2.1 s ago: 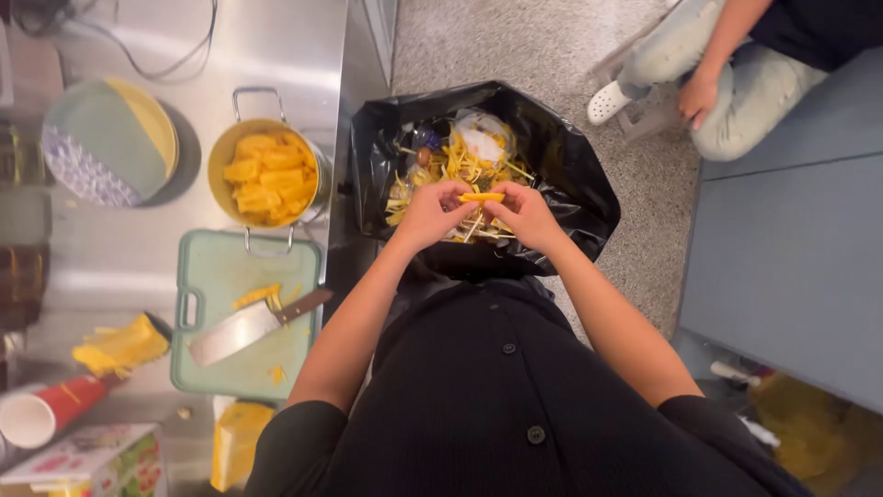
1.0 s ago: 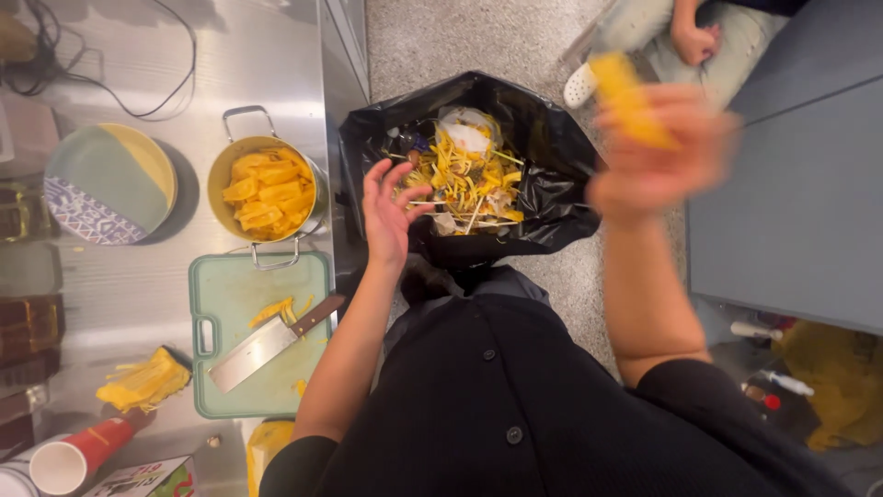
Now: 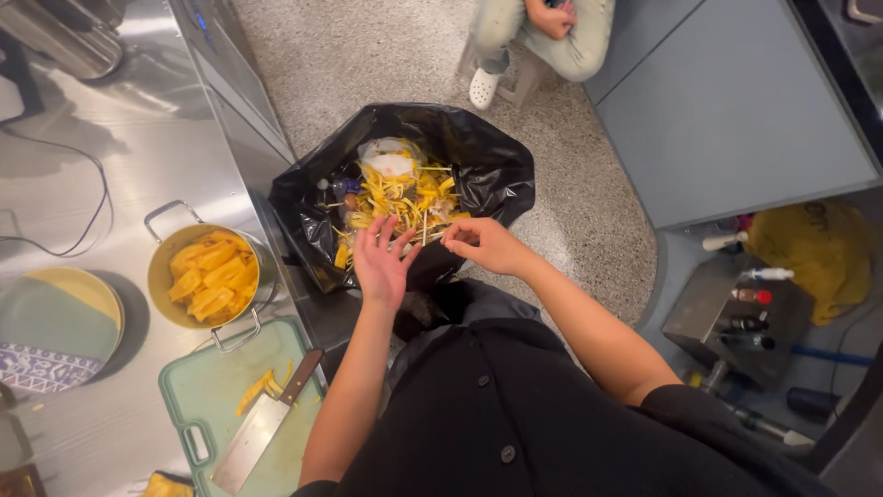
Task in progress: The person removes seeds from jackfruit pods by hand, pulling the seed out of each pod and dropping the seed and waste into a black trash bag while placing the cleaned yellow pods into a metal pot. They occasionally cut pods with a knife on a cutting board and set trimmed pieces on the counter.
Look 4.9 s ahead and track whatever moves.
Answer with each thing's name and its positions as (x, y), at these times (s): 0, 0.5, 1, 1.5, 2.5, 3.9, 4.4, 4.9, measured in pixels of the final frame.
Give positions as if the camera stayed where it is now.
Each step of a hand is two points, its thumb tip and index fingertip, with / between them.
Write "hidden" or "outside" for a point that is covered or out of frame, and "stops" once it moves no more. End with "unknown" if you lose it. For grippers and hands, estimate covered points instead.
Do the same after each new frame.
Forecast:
thin yellow jackfruit strip: (257, 391) (257, 391) (257, 391) (257, 391) (257, 391) outside outside outside
left hand: (361, 233)/(384, 219) (379, 237)/(387, 223) (349, 236)/(387, 217) (340, 239)/(389, 214) (246, 492)/(263, 429) (251, 485)/(244, 482) (242, 496)/(240, 488) (247, 492)/(251, 480)
right hand: (449, 247)/(447, 245) (460, 247)/(463, 246) (459, 231)/(451, 228) (449, 224)/(442, 222) (310, 371)/(307, 372) (292, 469)/(280, 461) (322, 425)/(313, 414) (318, 441)/(308, 425)

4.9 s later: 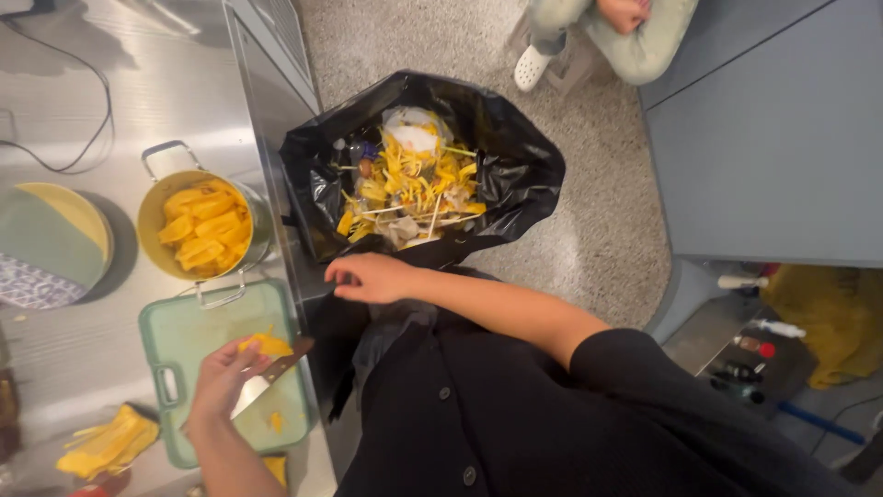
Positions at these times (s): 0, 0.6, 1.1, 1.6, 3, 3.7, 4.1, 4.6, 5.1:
thin yellow jackfruit strip: (266, 345) (327, 210) (405, 172) (419, 154) hidden hidden hidden hidden hidden
fibrous jackfruit chunk: (109, 445) (109, 445) (109, 445) (109, 445) (109, 445) (109, 445) outside (69, 489) (149, 397)
left hand: (254, 347)/(259, 340) (330, 236)/(328, 223) (409, 194)/(407, 191) (420, 170)/(419, 171) (264, 252)/(310, 211) (121, 471)/(101, 472) (99, 477)/(70, 496) (94, 461)/(105, 453) (163, 370)/(194, 337)
right hand: (338, 296)/(330, 281) (358, 221)/(358, 229) (418, 208)/(424, 206) (424, 182)/(437, 187) (449, 201)/(445, 174) (234, 407)/(204, 393) (237, 426)/(204, 430) (208, 432)/(186, 426) (209, 413)/(175, 352)

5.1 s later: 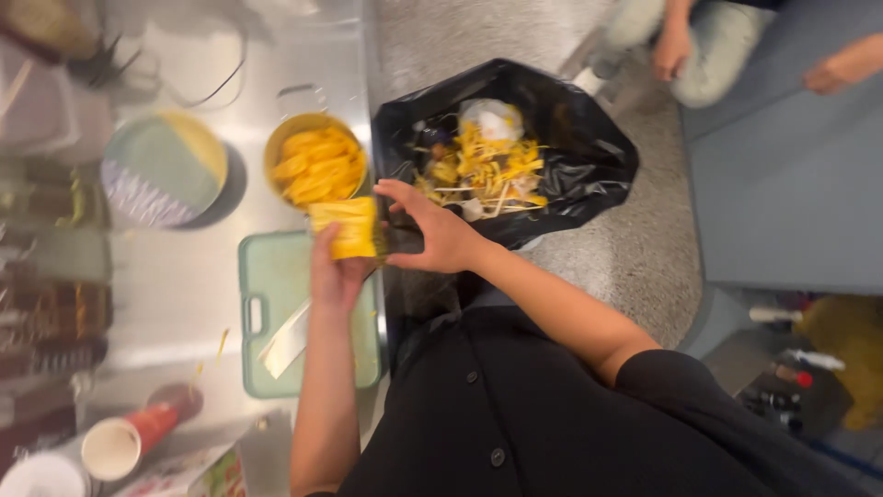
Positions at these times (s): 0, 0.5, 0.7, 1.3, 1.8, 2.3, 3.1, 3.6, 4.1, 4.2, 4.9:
fibrous jackfruit chunk: (346, 228) (526, 146) (550, 140) (586, 141) (568, 135) (570, 134) (597, 118) (564, 164) (579, 164) (581, 162) (637, 139)
left hand: (333, 223)/(354, 204) (552, 151)/(554, 125) (595, 141)/(582, 111) (623, 128)/(604, 96) (605, 105)/(607, 96) (595, 117)/(605, 97) (622, 121)/(619, 114) (619, 142)/(602, 132) (623, 126)/(618, 121) (621, 122)/(618, 117) (476, 73)/(485, 63)
right hand: (391, 258)/(381, 184) (588, 165)/(613, 106) (622, 152)/(642, 100) (646, 129)/(649, 105) (634, 133)/(651, 93) (629, 134)/(648, 107) (687, 108)/(677, 93) (616, 149)/(621, 135) (626, 145)/(617, 142) (632, 143)/(619, 142) (710, 109)/(684, 100)

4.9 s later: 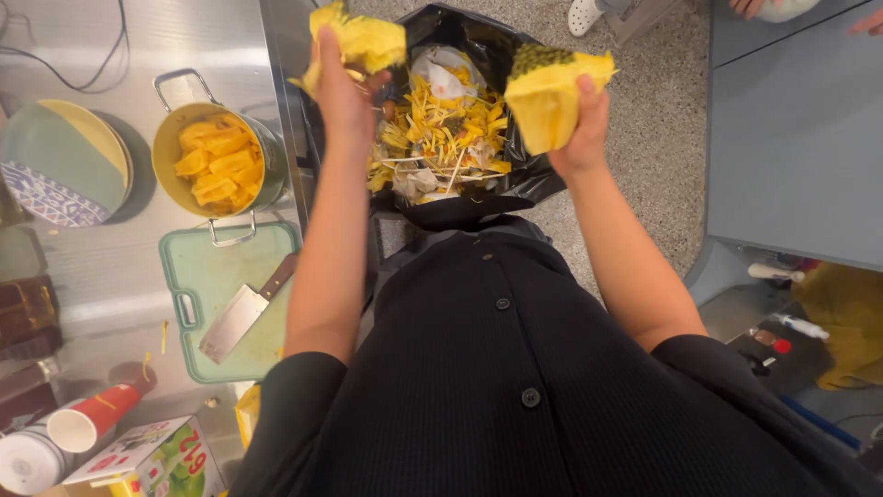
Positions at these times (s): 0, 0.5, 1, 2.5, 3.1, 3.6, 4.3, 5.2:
fibrous jackfruit chunk: (555, 97) (525, 85) (450, 96) (470, 116) (468, 120) (483, 120) (485, 115) (474, 123)
left hand: (326, 34)/(342, 18) (466, 69)/(468, 65) (430, 85)/(447, 79) (467, 124)/(465, 84) (475, 117)/(479, 89) (488, 113)/(497, 62) (476, 92)/(479, 72) (448, 103)/(481, 104)
right hand: (589, 78)/(566, 64) (546, 92)/(551, 53) (480, 130)/(485, 81) (487, 132)/(496, 106) (493, 118)/(488, 118) (513, 114)/(499, 123) (516, 110)/(501, 113) (503, 121)/(504, 106)

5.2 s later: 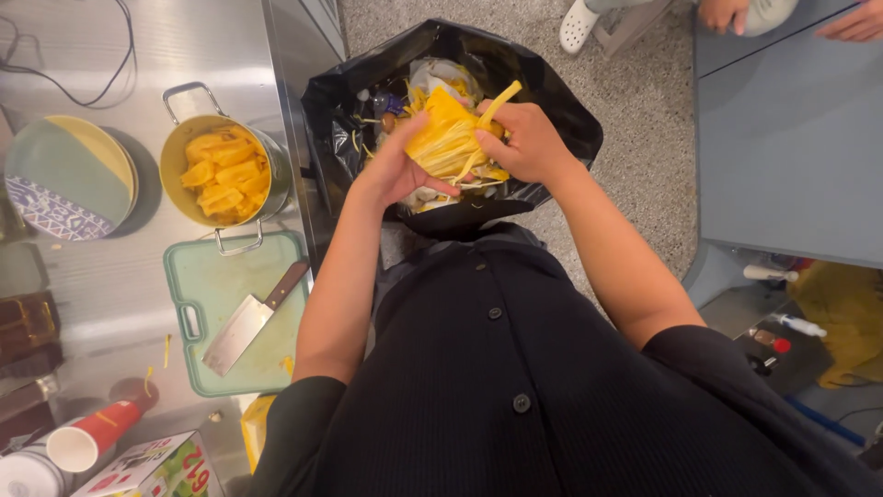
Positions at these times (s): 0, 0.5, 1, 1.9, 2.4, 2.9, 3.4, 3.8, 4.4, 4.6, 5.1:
fibrous jackfruit chunk: (450, 137) (457, 137) (452, 128) (438, 151) (451, 151) (438, 146) (273, 265) (245, 384) (244, 361) (230, 365) (243, 363)
cleaver with wooden handle: (254, 315) (254, 315) (254, 315) (254, 315) (254, 315) (254, 315) (254, 315) (151, 437) (97, 454) (68, 481) (109, 474)
left hand: (422, 118)/(457, 117) (466, 148)/(452, 101) (453, 147)/(439, 103) (460, 168)/(445, 127) (469, 166)/(451, 126) (450, 163)/(429, 116) (266, 277)/(253, 262) (223, 404)/(238, 389) (241, 367)/(222, 377) (255, 370)/(214, 381) (262, 367)/(223, 377)
right hand: (478, 135)/(479, 120) (478, 133)/(470, 117) (469, 129)/(468, 95) (481, 135)/(478, 134) (488, 118)/(483, 127) (473, 118)/(472, 130) (339, 204)/(322, 186) (293, 331)/(254, 331) (280, 321)/(263, 305) (262, 332)/(256, 317) (272, 352)/(270, 340)

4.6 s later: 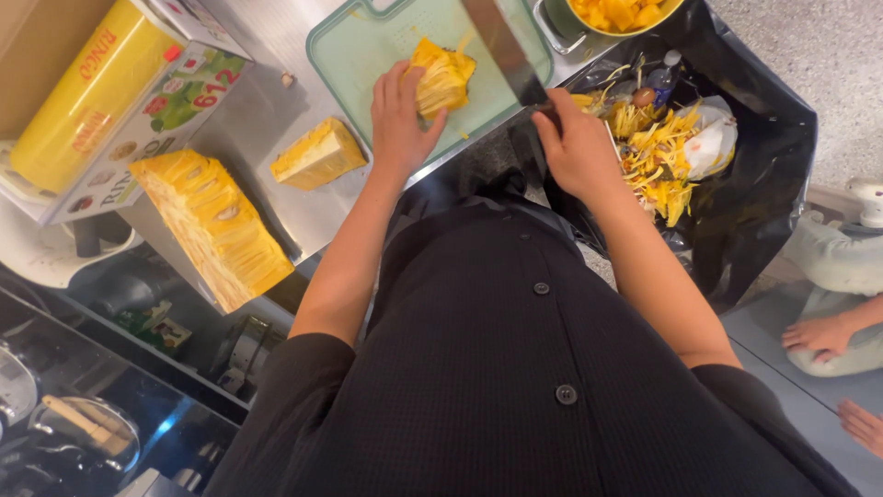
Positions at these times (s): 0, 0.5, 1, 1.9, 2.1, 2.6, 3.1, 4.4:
fibrous jackfruit chunk: (440, 77) (438, 88) (440, 85) (439, 87) (445, 86) (447, 79) (428, 76) (324, 136)
cleaver with wooden handle: (506, 52) (443, 67) (443, 71) (443, 79) (458, 86) (465, 91) (468, 81) (390, 141)
left hand: (441, 110)/(414, 66) (436, 111)/(414, 71) (437, 114)/(414, 69) (438, 110)/(414, 67) (439, 112)/(414, 70) (446, 104)/(418, 64) (442, 86)/(403, 43) (296, 131)/(324, 116)
right hand: (537, 119)/(542, 99) (481, 125)/(491, 114) (478, 130)/(488, 122) (475, 129)/(483, 120) (491, 149)/(498, 130) (500, 143)/(505, 124) (513, 135)/(520, 123) (425, 174)/(414, 155)

